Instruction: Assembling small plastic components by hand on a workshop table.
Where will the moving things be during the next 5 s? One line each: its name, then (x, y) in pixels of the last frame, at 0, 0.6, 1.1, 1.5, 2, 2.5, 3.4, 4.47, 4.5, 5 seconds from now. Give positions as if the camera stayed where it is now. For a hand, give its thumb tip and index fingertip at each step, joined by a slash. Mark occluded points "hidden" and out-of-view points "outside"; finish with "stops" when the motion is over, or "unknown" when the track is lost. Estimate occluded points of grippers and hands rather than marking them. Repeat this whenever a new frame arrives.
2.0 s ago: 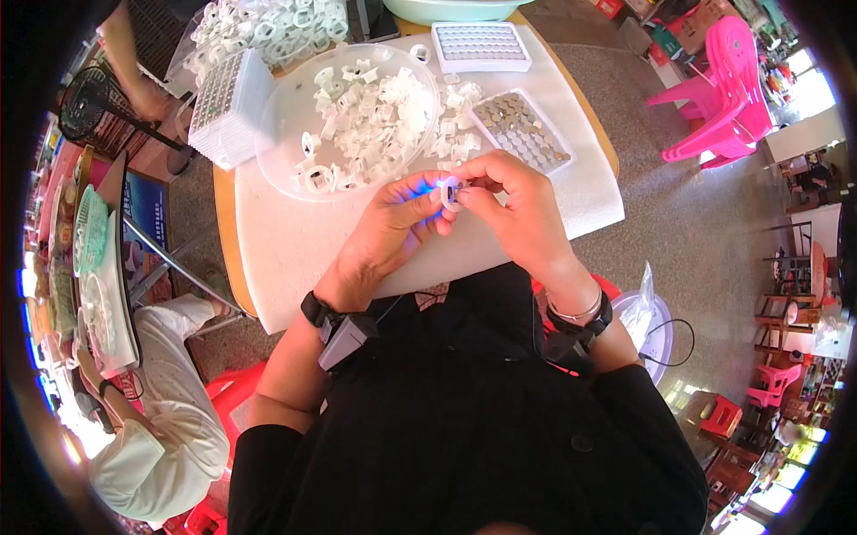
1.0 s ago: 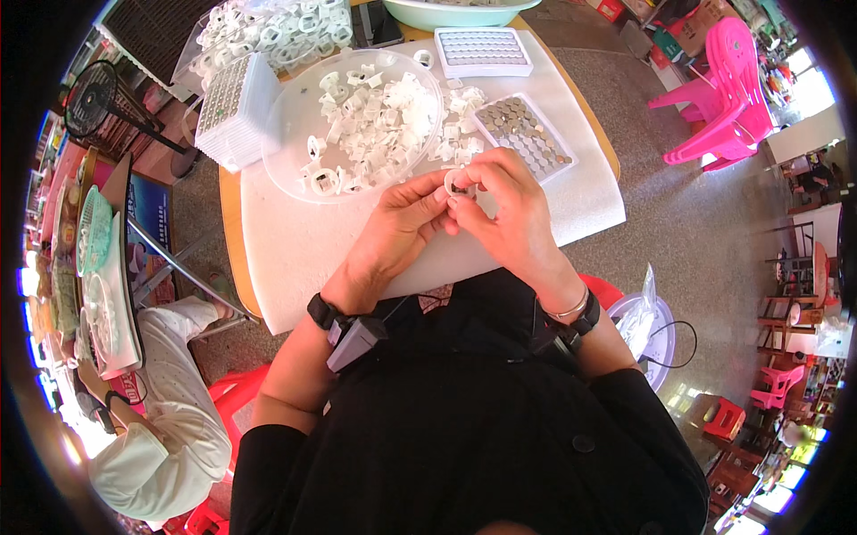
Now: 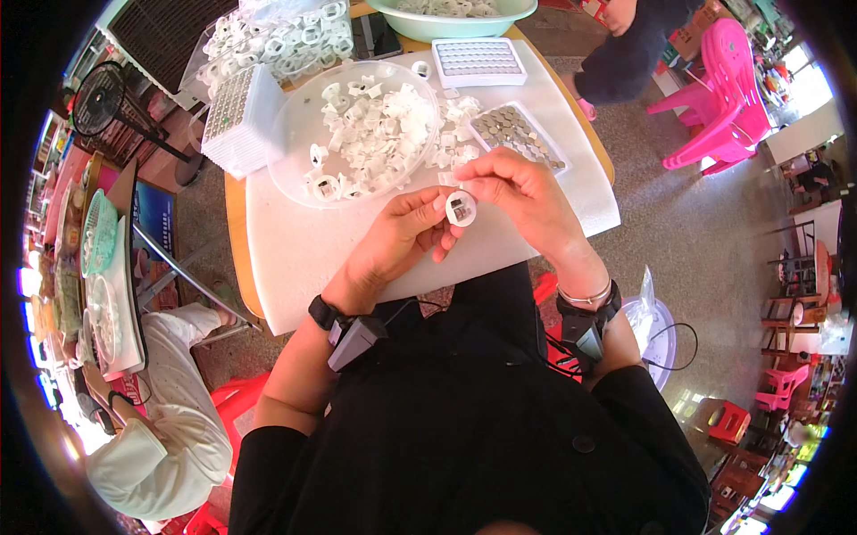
round white plastic LED housing: (461, 209) (462, 199) (439, 196) (437, 198) (437, 196) (437, 196) (445, 204) (455, 202) stops
small white plastic cover: hidden hidden hidden hidden (477, 213) (478, 210) (448, 204) (455, 200) stops
left hand: (441, 198)/(464, 207) (448, 203)/(466, 187) (422, 197)/(439, 189) (417, 196)/(437, 190) (418, 195)/(439, 188) (416, 196)/(438, 187) (431, 205)/(449, 194) (445, 208)/(444, 199) (445, 208)/(443, 199) (446, 207)/(448, 195)
right hand: (474, 183)/(470, 177) (481, 196)/(476, 196) (482, 183)/(476, 173) (496, 186)/(486, 182) (498, 207)/(479, 203) (493, 219)/(487, 210) (458, 208)/(455, 190) (465, 208)/(466, 198) stops

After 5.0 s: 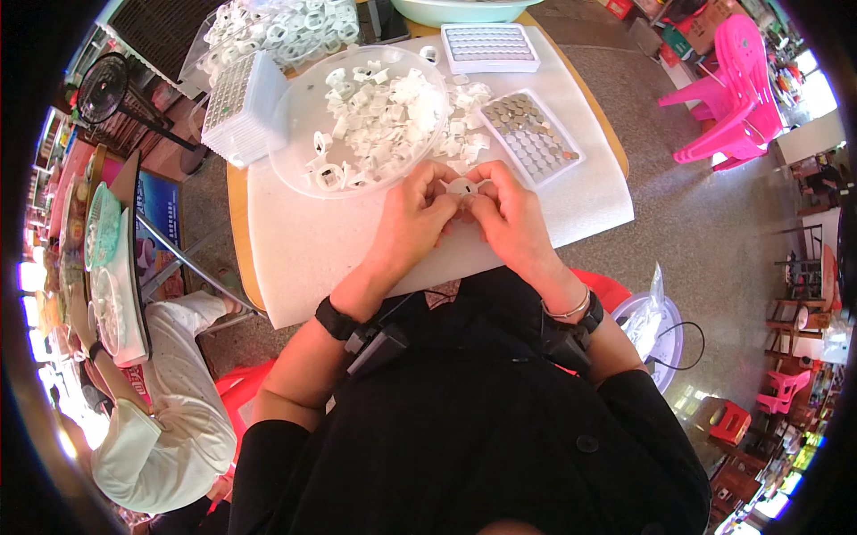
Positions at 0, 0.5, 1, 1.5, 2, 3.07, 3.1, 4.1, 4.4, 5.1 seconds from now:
round white plastic LED housing: (462, 189) (462, 188) (478, 149) hidden hidden hidden hidden hidden hidden hidden
small white plastic cover: (462, 189) (462, 188) (478, 149) hidden hidden hidden hidden hidden hidden hidden
small white plastic cover: hidden hidden hidden hidden (407, 110) (448, 196) (450, 197) (479, 171) stops
round white plastic LED housing: hidden hidden hidden hidden hidden hidden hidden (405, 177) (458, 199) (445, 184)
left hand: (454, 198)/(457, 185) (456, 198)/(452, 183) (454, 197)/(462, 188) (445, 202)/(454, 198) (446, 205)/(455, 199) (381, 115)/(385, 98) (379, 114)/(382, 97) (383, 162)/(414, 157) (438, 184)/(459, 182) (430, 189)/(453, 170)
right hand: (475, 201)/(475, 188) (476, 193)/(478, 180) (491, 148)/(495, 142) (417, 101)/(412, 92) (413, 106)/(406, 105) (459, 199)/(450, 186) (462, 198)/(453, 185) (471, 186)/(461, 172) (477, 184)/(466, 180) (567, 143)/(567, 142)

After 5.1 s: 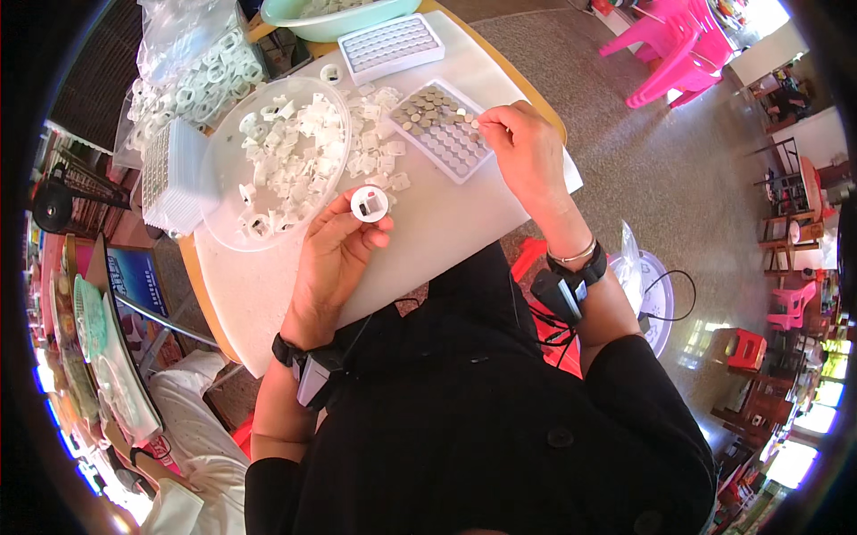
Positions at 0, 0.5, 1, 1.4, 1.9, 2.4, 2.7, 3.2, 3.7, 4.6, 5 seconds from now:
round white plastic LED housing: (370, 203) (380, 196) (386, 209) (397, 217) (387, 216) (391, 212) (392, 215) (393, 216) (401, 222) stops
silver button cell battery: hidden (461, 137) (388, 208) (399, 216) hidden hidden hidden hidden hidden hidden hidden
silver button cell battery: hidden hidden hidden hidden hidden (440, 167) (392, 213) (395, 216) hidden hidden hidden
left hand: (356, 214)/(374, 187) (358, 202)/(375, 183) (368, 214)/(384, 191) (381, 217)/(400, 196) (367, 218)/(389, 198) (371, 215)/(391, 195) (372, 215)/(395, 196) (379, 217)/(398, 199) (395, 223)/(409, 207) (379, 221)/(403, 208) (383, 220)/(405, 207)
right hand: (488, 125)/(489, 124) (473, 140)/(474, 136) (404, 203)/(402, 198) (405, 214)/(413, 202) (501, 128)/(502, 124) (454, 166)/(456, 165) (408, 210)/(414, 208) (406, 216)/(421, 209) (412, 216)/(419, 211) (410, 216)/(399, 205) (413, 214)/(398, 204)

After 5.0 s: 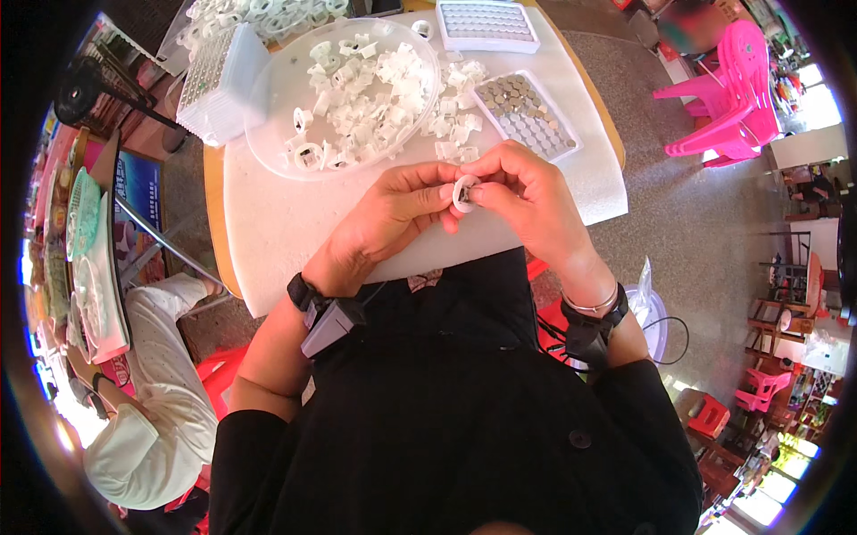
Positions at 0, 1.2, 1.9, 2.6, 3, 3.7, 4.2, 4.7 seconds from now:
small white plastic cover: (469, 154) hidden hidden (472, 155) (478, 165) (487, 185) (485, 188) (482, 191)
round white plastic LED housing: (465, 194) (462, 184) (468, 176) (433, 173) (439, 174) stops
left hand: (450, 186)/(471, 180) (445, 174)/(461, 166) (443, 167)/(469, 164) (407, 167)/(437, 151) (414, 167)/(442, 154) stops
right hand: (479, 190)/(467, 175) (466, 202)/(476, 182) (488, 172)/(478, 169) (490, 168)/(486, 158) (493, 169)/(496, 171) (508, 184)/(507, 180) (500, 183)/(498, 179) (513, 184)/(522, 187)

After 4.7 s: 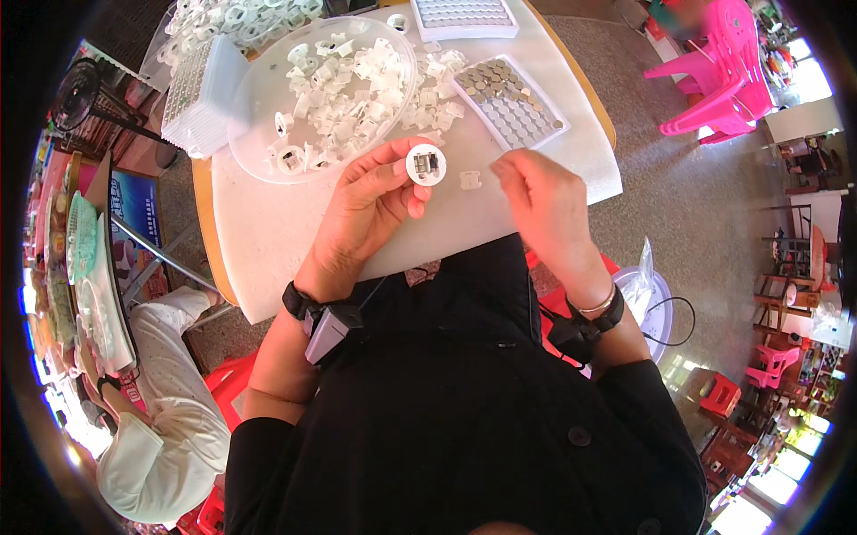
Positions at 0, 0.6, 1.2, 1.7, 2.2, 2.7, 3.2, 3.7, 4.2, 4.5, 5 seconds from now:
small white plastic cover: (470, 181) (456, 182) (459, 158) (441, 166) (445, 167) (449, 168) (453, 169) (453, 167) (471, 94) hidden hidden
round white plastic LED housing: (425, 165) (425, 165) (434, 162) (439, 164) (442, 168) (449, 168) (453, 169) (453, 167) (471, 94) hidden hidden
right hand: (501, 171)/(511, 173) (481, 190)/(477, 178) (490, 164)/(486, 151) (467, 178)/(461, 166) unknown

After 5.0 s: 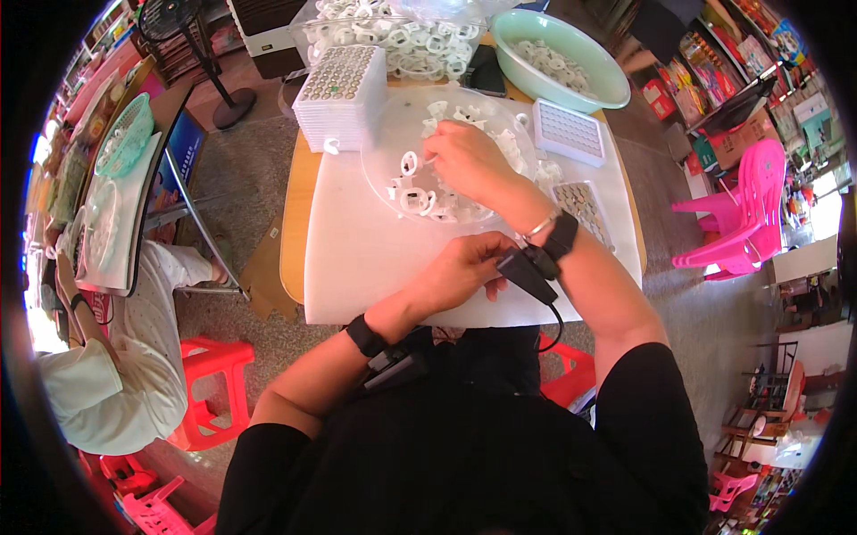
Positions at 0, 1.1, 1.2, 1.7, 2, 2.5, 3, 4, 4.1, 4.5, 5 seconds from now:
round white plastic LED housing: hidden (517, 256) (517, 257) (509, 261) (530, 261) (537, 240) (536, 253) stops
silver button cell battery: hidden hidden hidden hidden (594, 222) (570, 240) (542, 254) hidden hidden hidden hidden
silver button cell battery: hidden hidden hidden hidden hidden hidden hidden (603, 241) (599, 241) (547, 255) (547, 254)
left hand: (510, 261)/(518, 263) (502, 243)/(521, 242) (503, 243)/(521, 243) (500, 251)/(513, 248) (521, 253)/(532, 250) (524, 235)/(537, 231) (527, 247)/(540, 243) stops
right hand: (444, 156)/(434, 153) (535, 257)/(531, 244) (535, 258)/(531, 245) (615, 225)/(613, 223) (604, 229)/(604, 235) (576, 247)/(578, 240) (550, 261)/(554, 254) (605, 245)/(606, 241) (603, 246)/(604, 242) (556, 259)/(560, 255) (557, 260)/(561, 254)

